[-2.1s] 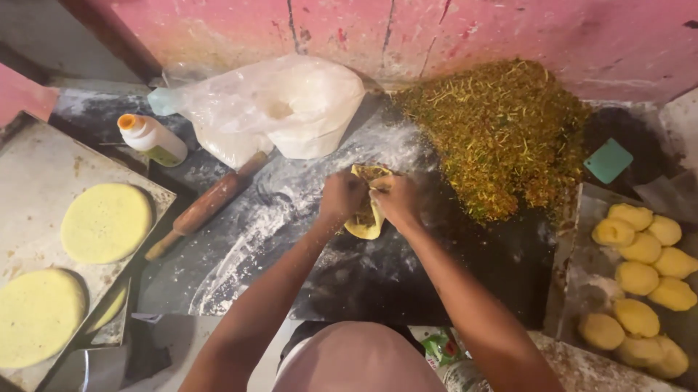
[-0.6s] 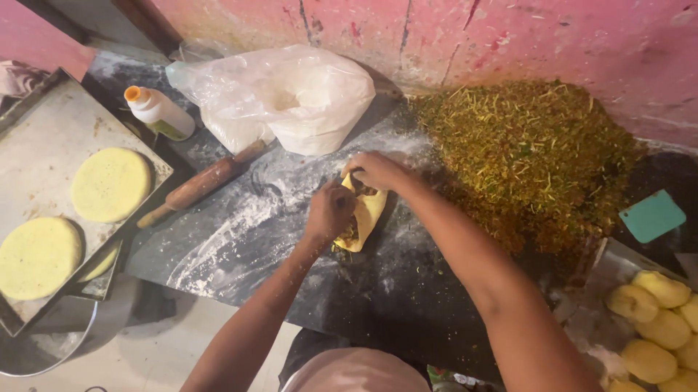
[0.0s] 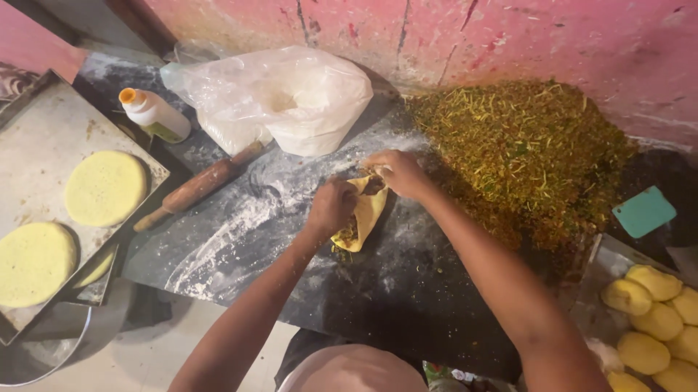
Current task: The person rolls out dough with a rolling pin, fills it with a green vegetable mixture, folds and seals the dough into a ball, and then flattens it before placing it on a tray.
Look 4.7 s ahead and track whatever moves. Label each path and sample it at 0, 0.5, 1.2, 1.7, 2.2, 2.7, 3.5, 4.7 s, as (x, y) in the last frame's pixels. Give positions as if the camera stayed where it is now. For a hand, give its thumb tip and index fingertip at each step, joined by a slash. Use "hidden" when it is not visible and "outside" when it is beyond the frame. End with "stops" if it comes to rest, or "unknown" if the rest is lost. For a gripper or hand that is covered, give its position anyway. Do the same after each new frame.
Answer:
yellow stuffed dough round: (361, 211) (358, 218) (357, 218) (359, 220) (355, 214) (354, 218) (345, 225) (337, 226)
left hand: (351, 197)/(353, 192) (356, 197)/(359, 187) (360, 198)/(363, 191) (363, 198)/(361, 196) (359, 190)/(367, 182) (350, 191)/(372, 175) (334, 236)/(333, 208) (335, 224)/(338, 196)
right hand: (375, 170)/(364, 162) (381, 199)/(368, 193) (379, 209)/(371, 179) (375, 196)/(369, 183) (350, 201)/(358, 188) (362, 196)/(366, 189) (358, 221)/(364, 214) (350, 221)/(338, 211)

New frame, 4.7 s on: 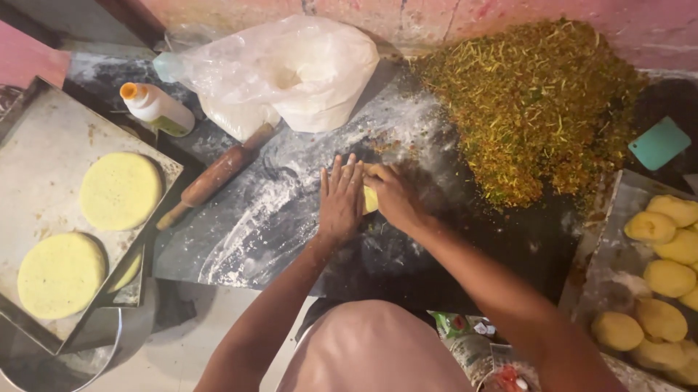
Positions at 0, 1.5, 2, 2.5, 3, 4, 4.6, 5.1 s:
left hand: (359, 191)/(358, 162) (361, 195)/(371, 175) (362, 196)/(370, 175) (348, 193)/(346, 161) (352, 189)/(351, 161) (332, 192)/(330, 155) (331, 180)/(319, 140) (326, 192)/(327, 144)
right hand: (374, 186)/(360, 178) (393, 198)/(384, 182) (375, 202)/(379, 187) (371, 199)/(373, 181) (367, 186)/(368, 181) (366, 177)/(365, 170) (356, 185)/(359, 172) (367, 181)/(363, 172)

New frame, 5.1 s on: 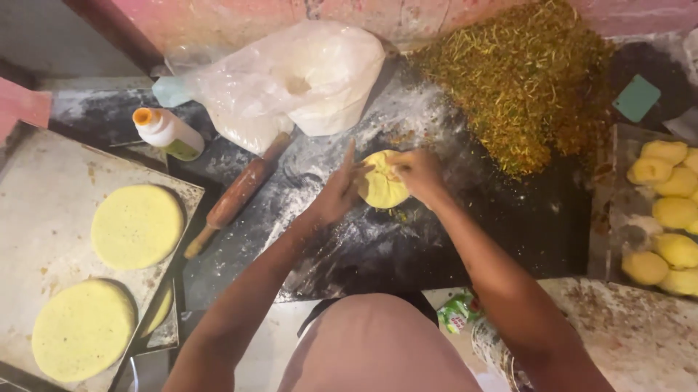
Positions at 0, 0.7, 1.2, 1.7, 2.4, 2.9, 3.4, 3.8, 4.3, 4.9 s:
yellow stuffed dough round: (384, 179) (385, 175) (388, 170) (310, 194) (274, 242) (277, 227) (280, 226) (292, 208) (384, 160) (389, 170)
left hand: (356, 187)/(353, 138) (365, 190)/(370, 139) (351, 153)/(342, 136) (283, 183)/(304, 167) (246, 236)/(262, 208) (249, 219)/(269, 191) (242, 205)/(277, 185) (254, 199)/(285, 182) (323, 153)/(349, 143) (331, 179)/(347, 169)
right hand: (391, 170)/(385, 162) (391, 180)/(394, 165) (415, 143)/(411, 156) (368, 245)/(362, 206) (390, 71)/(411, 47) (263, 70)/(266, 65) (305, 60)/(299, 54) (430, 138)/(428, 129) (393, 158)/(403, 138) (360, 130)/(371, 98)

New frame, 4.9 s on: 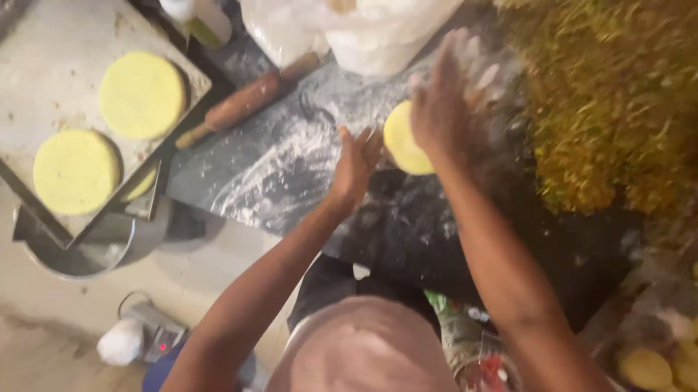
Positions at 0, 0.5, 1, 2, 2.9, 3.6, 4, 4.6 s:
yellow stuffed dough round: (416, 137) (405, 125) (400, 119) (420, 130) (427, 137) (414, 149) (423, 146) (417, 148)
left hand: (347, 122)/(374, 118) (334, 82)/(350, 76) (339, 125)/(357, 117) (365, 143)/(388, 133) (353, 164)/(377, 146) (345, 131)/(381, 123) (358, 152)/(381, 137) (343, 124)/(376, 115)
right hand: (402, 78)/(431, 43) (427, 125)/(461, 89) (423, 81)/(423, 67) (396, 93)/(416, 68) (387, 108)/(410, 66) (428, 76)/(466, 38) (436, 80)/(454, 60) (401, 99)/(431, 58)

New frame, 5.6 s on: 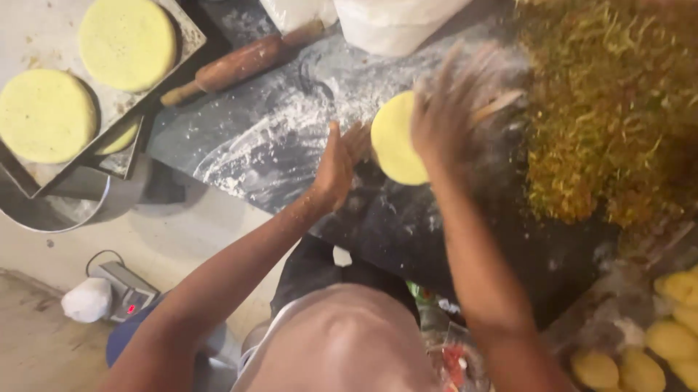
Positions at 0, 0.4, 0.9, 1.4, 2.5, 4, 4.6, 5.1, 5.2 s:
yellow stuffed dough round: (413, 137) (402, 134) (401, 141) (405, 140) (400, 136) (399, 133) (407, 143) (405, 138) (403, 129)
left hand: (329, 127)/(359, 127) (341, 108)/(377, 115) (330, 133)/(356, 125) (331, 119)/(360, 104) (339, 155)/(349, 137) (391, 209)/(382, 164) (405, 216)/(405, 172) (402, 220)/(402, 179) (395, 230)/(401, 193)
right hand: (421, 78)/(458, 45) (419, 101)/(427, 92) (421, 86)/(457, 63) (396, 90)/(428, 54) (379, 68)/(407, 30) (366, 51)/(393, 14) (417, 79)/(445, 46) (389, 65)/(413, 20) (373, 93)/(394, 53)

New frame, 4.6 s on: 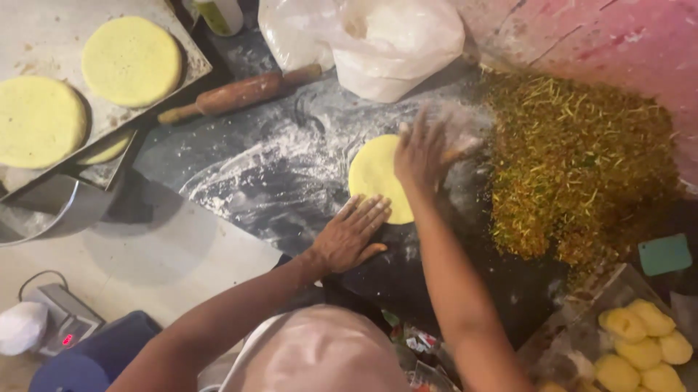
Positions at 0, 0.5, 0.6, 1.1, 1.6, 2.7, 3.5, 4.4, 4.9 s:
yellow stuffed dough round: (393, 180) (392, 174) (391, 166) (390, 180) (392, 179) (217, 238) outside outside hidden
left hand: (386, 246)/(389, 205) (382, 251)/(386, 212) (375, 259)/(384, 225) (306, 253)/(308, 228) (252, 246)/(251, 225) (206, 252)/(217, 240) outside outside (360, 167)/(383, 125)
right hand: (406, 124)/(432, 99) (383, 109)/(408, 75) (366, 131)/(388, 99) (384, 132)/(412, 98) (432, 104)/(472, 80) (235, 213)/(230, 209) outside (312, 103)/(353, 104) (523, 277)/(550, 265)

